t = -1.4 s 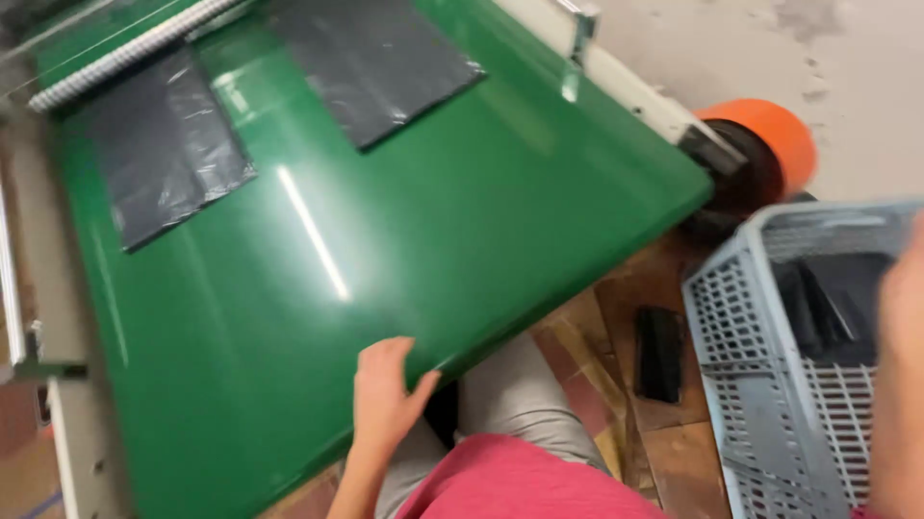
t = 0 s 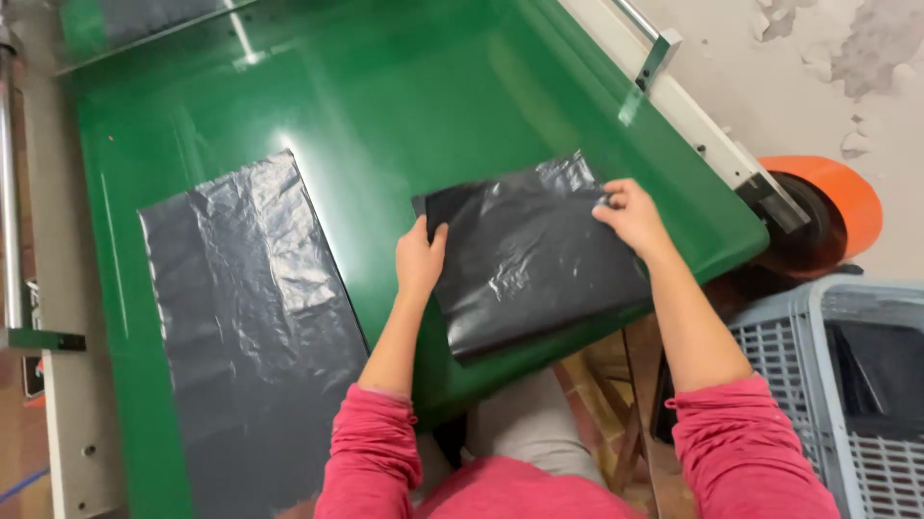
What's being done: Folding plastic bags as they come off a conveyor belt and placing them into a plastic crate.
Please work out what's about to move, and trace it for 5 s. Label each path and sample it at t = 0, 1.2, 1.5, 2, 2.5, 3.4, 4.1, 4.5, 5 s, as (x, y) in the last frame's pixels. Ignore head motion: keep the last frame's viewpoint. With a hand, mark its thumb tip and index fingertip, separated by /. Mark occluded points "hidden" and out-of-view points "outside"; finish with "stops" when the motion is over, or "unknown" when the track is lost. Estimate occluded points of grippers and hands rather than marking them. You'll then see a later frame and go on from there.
black plastic bag: (531, 259) (528, 271) (537, 295) (540, 329) (553, 320) (523, 348) stops
black plastic bag: (257, 346) (257, 346) (257, 346) (257, 346) (257, 346) (244, 360) (323, 363) (334, 364) (310, 395)
left hand: (445, 226)/(435, 224) (411, 259)/(458, 260) (477, 346)/(444, 308) (524, 366)/(516, 367) (517, 310)/(494, 315) outside (153, 378)/(148, 370) (179, 341)/(172, 344) (116, 409)/(208, 384)
right hand: (598, 214)/(609, 189) (603, 270)/(596, 262) (611, 307)/(604, 299) (544, 407)/(528, 391) (585, 336)/(575, 331) outside/(307, 512) (312, 313)/(311, 301) (304, 305)/(299, 278) (293, 368)/(285, 365)

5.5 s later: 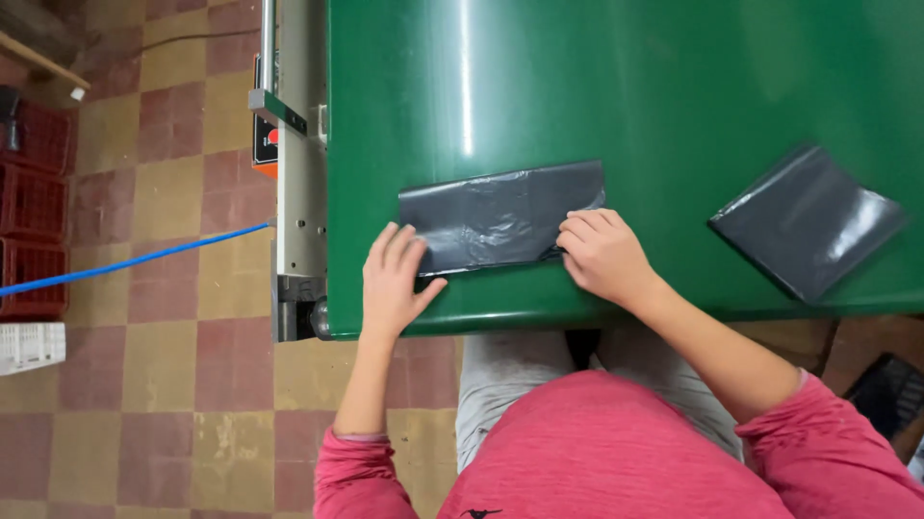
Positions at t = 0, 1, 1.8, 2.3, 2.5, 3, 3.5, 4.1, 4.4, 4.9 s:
black plastic bag: (807, 222) (807, 222) (884, 204) outside outside outside hidden hidden hidden hidden
black plastic bag: (501, 218) (573, 206) (844, 150) outside outside outside hidden hidden hidden hidden
left hand: (438, 271)/(417, 238) (551, 175)/(525, 175) (830, 108)/(795, 107) outside outside (773, 239)/(778, 202) (792, 296)/(798, 238) (786, 300)/(828, 245) (903, 299)/outside outside/(920, 108)
right hand: (563, 257)/(562, 242) (602, 221)/(591, 207) (910, 146)/outside outside outside outside outside outside outside outside

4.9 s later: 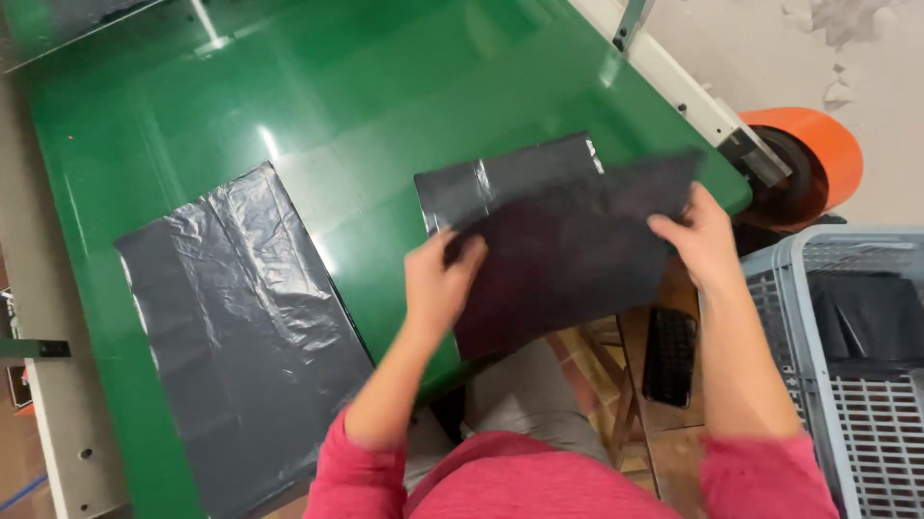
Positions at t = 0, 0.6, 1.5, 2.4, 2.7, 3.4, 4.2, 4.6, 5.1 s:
black plastic bag: (563, 252) (528, 236) (517, 248) (528, 260) (531, 263) (543, 264) stops
black plastic bag: (245, 339) (245, 339) (245, 339) (245, 339) (245, 339) (240, 346) (305, 366) (313, 300) (307, 307)
left hand: (481, 242)/(472, 231) (441, 184)/(430, 183) (433, 282)/(415, 267) (493, 254)/(484, 264) (500, 261)/(476, 265) outside/(259, 493) (188, 506)/(178, 488) (168, 291)/(163, 287) (174, 317)/(224, 306)
right hand: (652, 222)/(661, 188) (553, 161)/(556, 118) (598, 253)/(590, 248) (563, 275)/(548, 270) (533, 271)/(544, 251) (397, 458)/(361, 426) (399, 366)/(391, 350) (298, 224)/(297, 214) (289, 240)/(282, 229)

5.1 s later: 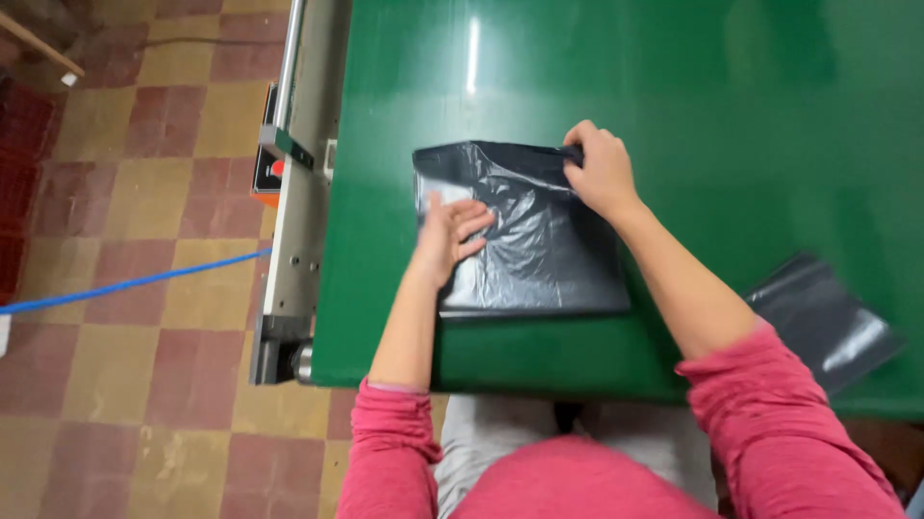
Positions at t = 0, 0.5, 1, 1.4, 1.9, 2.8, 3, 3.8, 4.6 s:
black plastic bag: (823, 324) (823, 324) (823, 324) (823, 324) (823, 324) (816, 305) (906, 365) outside hidden
black plastic bag: (523, 231) (508, 272) (553, 285) (581, 262) (662, 291) (801, 288) (859, 327) outside hidden
left hand: (438, 196)/(470, 200) (395, 280)/(395, 250) (503, 378)/(496, 366) (543, 259)/(528, 263) (677, 306)/(673, 295) (836, 283)/(818, 256) outside unknown
right hand: (570, 164)/(571, 149) (578, 326)/(570, 326) (529, 389)/(516, 364) (630, 302)/(613, 291) (744, 330)/(761, 308) outside outside outside (879, 426)/(864, 406)

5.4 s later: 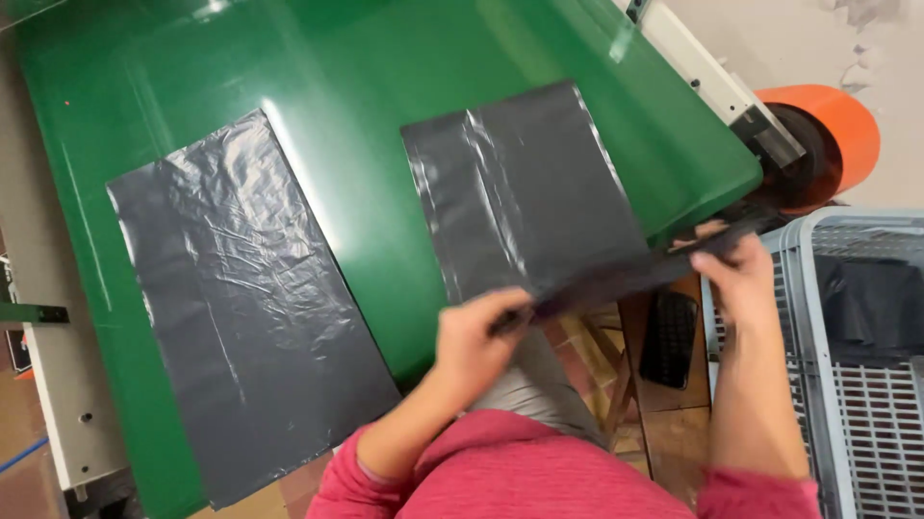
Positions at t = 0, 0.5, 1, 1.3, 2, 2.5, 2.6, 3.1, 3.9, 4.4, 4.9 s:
black plastic bag: (534, 216) (514, 193) (519, 188) (524, 212) (519, 223) (522, 229) (527, 232) (517, 234) (540, 248) stops
black plastic bag: (253, 303) (253, 303) (253, 303) (253, 303) (253, 303) (253, 303) (253, 303) (253, 303) (300, 339) (333, 296) (331, 309)
left hand: (520, 313)/(519, 297) (423, 148)/(413, 157) (486, 170)/(483, 158) (398, 200)/(451, 198) (467, 300)/(458, 298) (473, 210)/(474, 225) (491, 223)/(476, 230) (464, 274)/(442, 261) outside (167, 297)/(158, 296) (213, 319)/(218, 312)
right hand: (689, 256)/(701, 228) (563, 119)/(577, 84) (545, 110)/(541, 92) (604, 204)/(597, 197) (500, 310)/(485, 276) (550, 252)/(543, 247) (558, 250)/(549, 243) (476, 272)/(479, 233) (402, 470)/(382, 464) (297, 220)/(294, 212) (290, 241)/(281, 229)

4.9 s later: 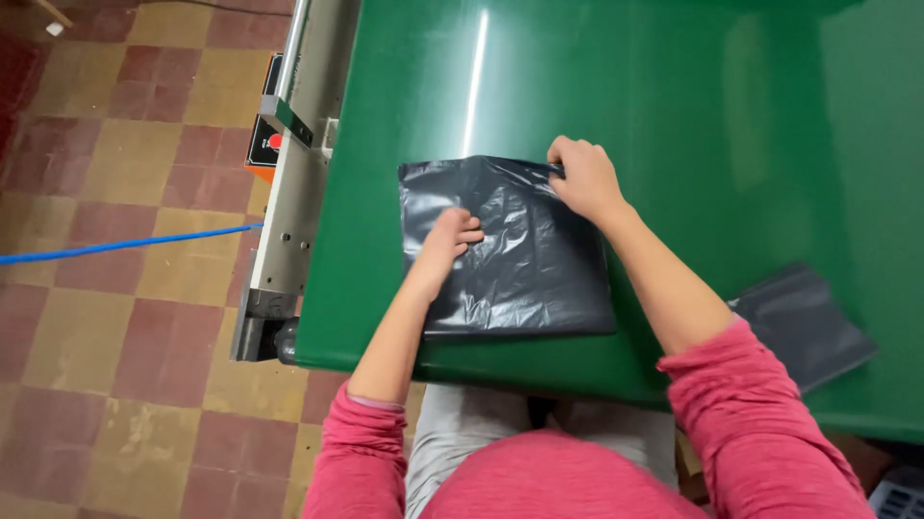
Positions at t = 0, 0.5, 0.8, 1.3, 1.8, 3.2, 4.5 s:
black plastic bag: (803, 329) (803, 329) (803, 329) (803, 329) (803, 329) (855, 358) hidden
black plastic bag: (508, 248) (502, 279) (505, 269) (521, 272) (517, 262) (749, 291) hidden
left hand: (460, 215)/(459, 208) (392, 276)/(410, 259) (435, 344)/(428, 321) (489, 270)/(499, 306) (518, 270)/(492, 263) (860, 322)/(850, 298) (752, 463)/(760, 428)
right hand: (554, 178)/(555, 162) (582, 336)/(575, 331) (560, 356)/(549, 337) (538, 355)/(532, 345) (562, 306)/(558, 301) (923, 379)/outside outside

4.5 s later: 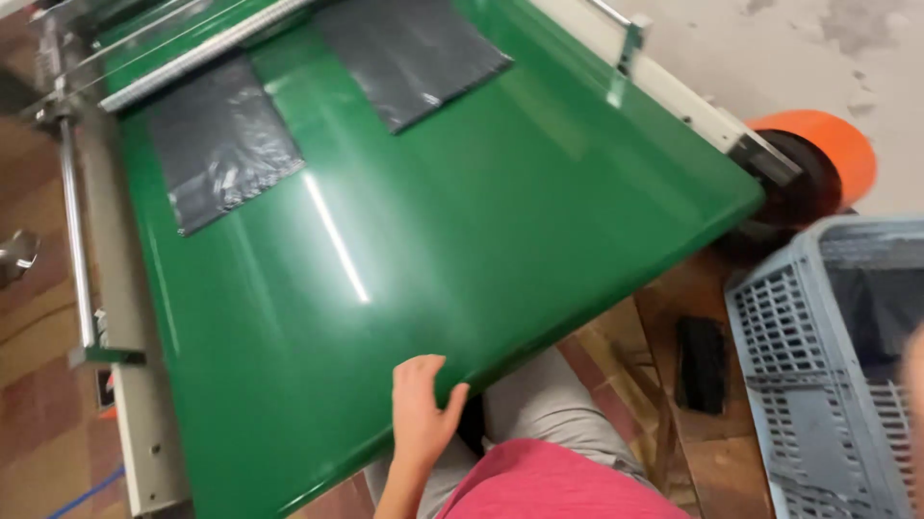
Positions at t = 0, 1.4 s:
black plastic bag: (409, 50) (526, 242)
left hand: (462, 387)/(441, 360) (442, 229)/(431, 230)
right hand: (863, 286)/(862, 285) (610, 206)/(617, 186)

